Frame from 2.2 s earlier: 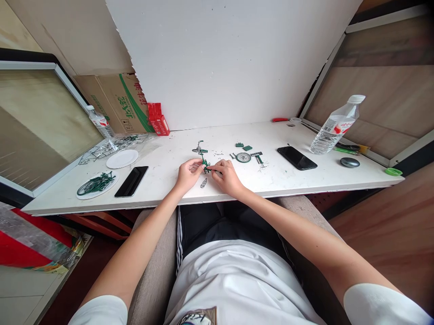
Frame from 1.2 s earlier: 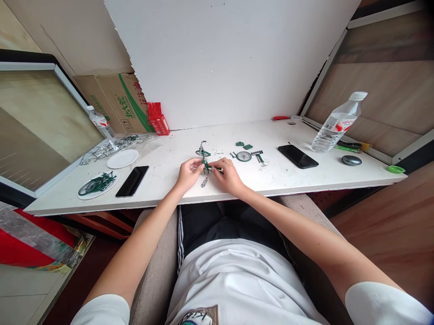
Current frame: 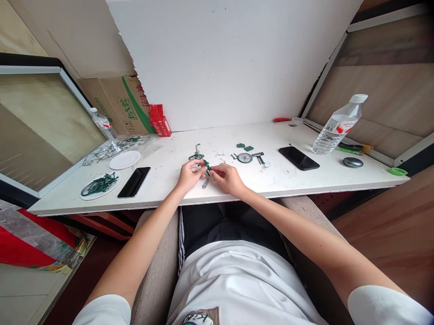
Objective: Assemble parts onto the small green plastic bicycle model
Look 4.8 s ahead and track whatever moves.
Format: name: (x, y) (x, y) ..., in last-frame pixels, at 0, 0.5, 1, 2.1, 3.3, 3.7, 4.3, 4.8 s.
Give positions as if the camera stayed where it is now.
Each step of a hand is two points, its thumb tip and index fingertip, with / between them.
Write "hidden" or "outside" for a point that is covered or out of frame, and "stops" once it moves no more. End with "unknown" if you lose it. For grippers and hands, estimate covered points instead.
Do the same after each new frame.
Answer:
right hand: (211, 172)/(208, 172) (213, 168)/(212, 170) (202, 200)/(203, 198) (217, 167)/(217, 167) (216, 170)/(216, 170) (215, 170)/(216, 170) (213, 176)/(215, 163) (216, 168)/(213, 172)

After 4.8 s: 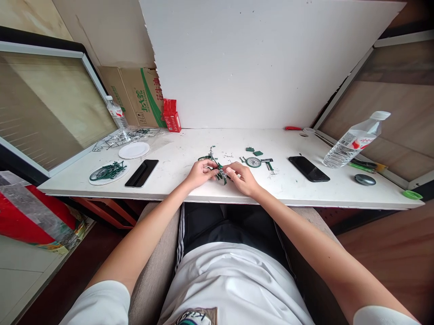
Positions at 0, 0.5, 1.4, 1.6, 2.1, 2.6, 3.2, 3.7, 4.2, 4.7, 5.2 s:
left hand: (222, 171)/(216, 167) (215, 165)/(218, 165) (214, 166)/(213, 164) (215, 166)/(213, 164) (217, 168)/(214, 164) stops
right hand: (226, 169)/(221, 173) (223, 172)/(218, 175) (227, 175)/(232, 178) (229, 169)/(230, 171) (231, 170)/(222, 167) (234, 175)/(224, 171) (230, 171)/(226, 171) (231, 167)/(229, 167) stops

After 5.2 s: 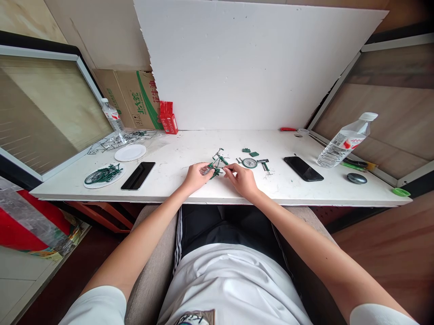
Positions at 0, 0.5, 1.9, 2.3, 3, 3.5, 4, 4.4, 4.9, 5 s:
right hand: (225, 169)/(225, 170) (223, 171)/(223, 171) (225, 170)/(231, 179) (224, 173)/(226, 174) (225, 168)/(228, 176) (225, 162)/(223, 177) (223, 173)/(226, 179) (223, 166)/(223, 180) (226, 163)/(227, 176) unknown

